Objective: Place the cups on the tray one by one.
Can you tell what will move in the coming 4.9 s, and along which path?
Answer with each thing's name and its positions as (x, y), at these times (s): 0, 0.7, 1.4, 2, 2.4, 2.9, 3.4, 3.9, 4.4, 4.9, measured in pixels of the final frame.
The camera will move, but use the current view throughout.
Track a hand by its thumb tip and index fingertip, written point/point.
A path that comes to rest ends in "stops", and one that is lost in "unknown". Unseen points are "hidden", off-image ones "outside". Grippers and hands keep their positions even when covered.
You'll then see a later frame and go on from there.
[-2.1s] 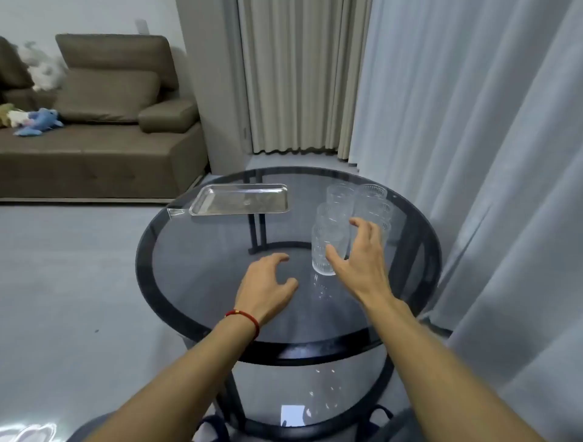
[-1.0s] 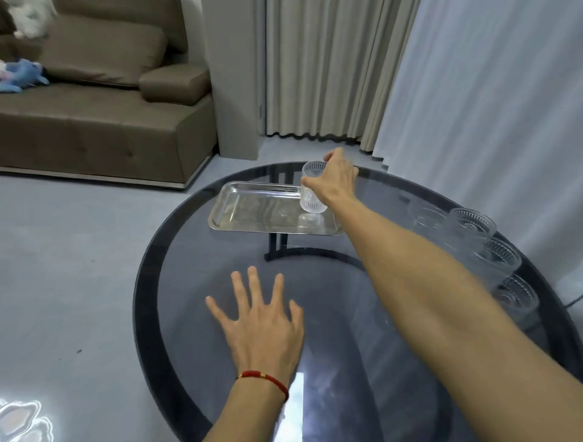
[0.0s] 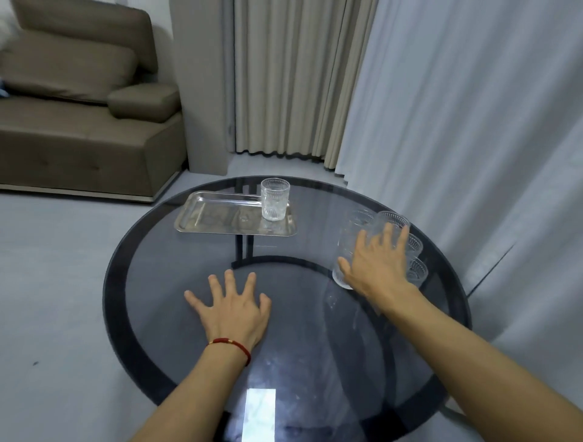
clear ribbed glass cup: (351, 258) (303, 236) (237, 191) (243, 192) stops
clear ribbed glass cup: (413, 274) (413, 274) (413, 274) (413, 274) (413, 274) (404, 288) (331, 281) (215, 187) (203, 192) (208, 188)
left hand: (262, 291)/(251, 269) (252, 285)/(245, 267) (250, 286)/(242, 274) (248, 287)/(242, 274) (265, 291)/(256, 271) (263, 303)/(256, 279) (238, 286)/(225, 265) (215, 281)/(201, 259) (213, 285)/(202, 265) (238, 290)/(237, 275)
right hand: (340, 255)/(367, 229) (292, 231)/(314, 204) (226, 190)/(240, 170) (235, 186)/(243, 178) (282, 250)/(280, 244) (379, 274)/(418, 250) (316, 277)/(341, 240) (203, 188)/(223, 165) (190, 185)/(212, 174) (255, 223)/(254, 210)

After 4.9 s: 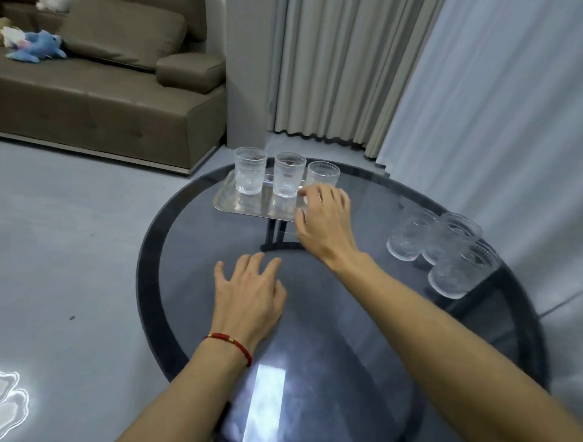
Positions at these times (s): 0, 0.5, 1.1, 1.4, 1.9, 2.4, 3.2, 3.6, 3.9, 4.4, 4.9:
clear ribbed glass cup: (463, 269) (461, 267) (410, 249) (303, 182) (245, 187) stops
clear ribbed glass cup: (412, 234) (412, 234) (412, 234) (412, 234) (412, 234) (412, 234) (401, 249) (374, 244) (307, 193) (282, 193) (286, 193)
left hand: (278, 285)/(276, 267) (354, 315)/(355, 281) (287, 285)/(279, 262) (288, 283)/(280, 263) (284, 298)/(276, 275) (286, 291)/(287, 266) (325, 293)/(325, 267) (296, 282)/(291, 258) (297, 285)/(286, 265) (297, 291)/(284, 271) (346, 302)/(336, 270)
right hand: (302, 212)/(302, 197) (443, 262)/(498, 249) (395, 237)/(431, 221) (287, 179)/(318, 167) (231, 180)/(263, 172) (293, 225)/(297, 207) (399, 236)/(406, 237) (362, 237)/(389, 215) (292, 188)/(319, 167) (267, 188)/(296, 165) (418, 242)/(441, 219)

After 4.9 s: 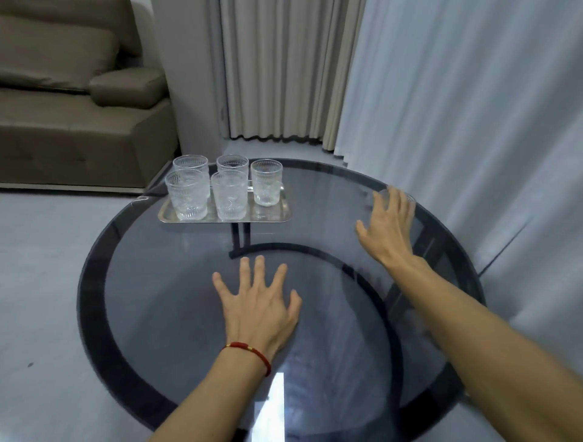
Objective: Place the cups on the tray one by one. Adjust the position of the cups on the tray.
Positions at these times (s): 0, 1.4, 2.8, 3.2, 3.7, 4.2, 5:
clear ribbed glass cup: (267, 182) (267, 182) (267, 182) (267, 182) (267, 182) (267, 182) (343, 225)
clear ribbed glass cup: (395, 217) (261, 193) (375, 280) (375, 280) (365, 277) (353, 270) (353, 270)
silver metal tray: (225, 204) (225, 204) (282, 247) (292, 270) stops
left hand: (294, 288)/(284, 260) (275, 282)/(266, 255) (278, 288)/(273, 267) (292, 320)/(283, 306) (292, 316)/(283, 304) (292, 297)/(286, 295) (280, 284)/(277, 285)
right hand: (360, 221)/(377, 196) (254, 198)/(287, 185) (340, 278)/(339, 279) (356, 282)/(376, 235) (345, 275)/(366, 232) (361, 206)/(352, 217) (330, 228)/(327, 211)

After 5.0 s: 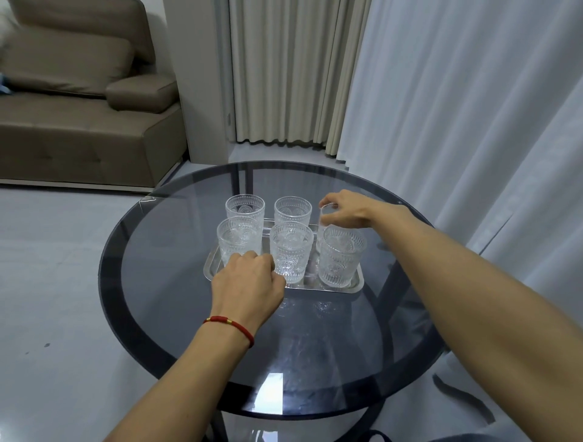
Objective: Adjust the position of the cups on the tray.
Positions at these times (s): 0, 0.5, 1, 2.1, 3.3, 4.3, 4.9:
clear ribbed glass cup: (292, 214) (292, 214) (292, 214) (304, 216) stops
clear ribbed glass cup: (240, 241) (240, 241) (240, 241) (240, 241) (240, 241) (245, 250) (259, 250)
left hand: (273, 265)/(270, 267) (285, 266)/(283, 243) (304, 253)/(295, 255) (303, 201)/(300, 189) (311, 196)/(302, 203) (240, 234)/(227, 218) (247, 225)/(231, 213)
right hand: (320, 221)/(320, 207) (357, 195)/(348, 198) (356, 219)/(359, 203) (359, 225)/(361, 201) (358, 229)/(353, 209) (347, 239)/(340, 221) (339, 240)/(332, 222)

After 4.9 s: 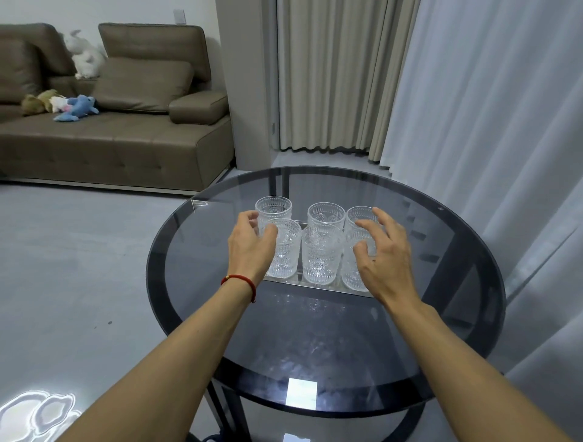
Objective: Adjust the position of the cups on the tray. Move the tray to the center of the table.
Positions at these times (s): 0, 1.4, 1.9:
clear ribbed glass cup: (361, 224) (361, 224) (344, 206)
clear ribbed glass cup: (326, 221) (326, 221) (309, 203)
clear ribbed glass cup: (273, 213) (273, 213) (275, 198)
clear ribbed glass cup: (282, 248) (280, 248) (270, 228)
clear ribbed glass cup: (322, 254) (322, 254) (305, 231)
clear ribbed glass cup: (358, 261) (358, 261) (343, 235)
silver metal tray: (311, 259) (314, 260) (301, 237)
left hand: (271, 223)/(258, 212) (251, 262)/(248, 260) (253, 254)/(242, 241)
right hand: (361, 242)/(356, 224) (382, 285)/(384, 287) (345, 270)/(357, 263)

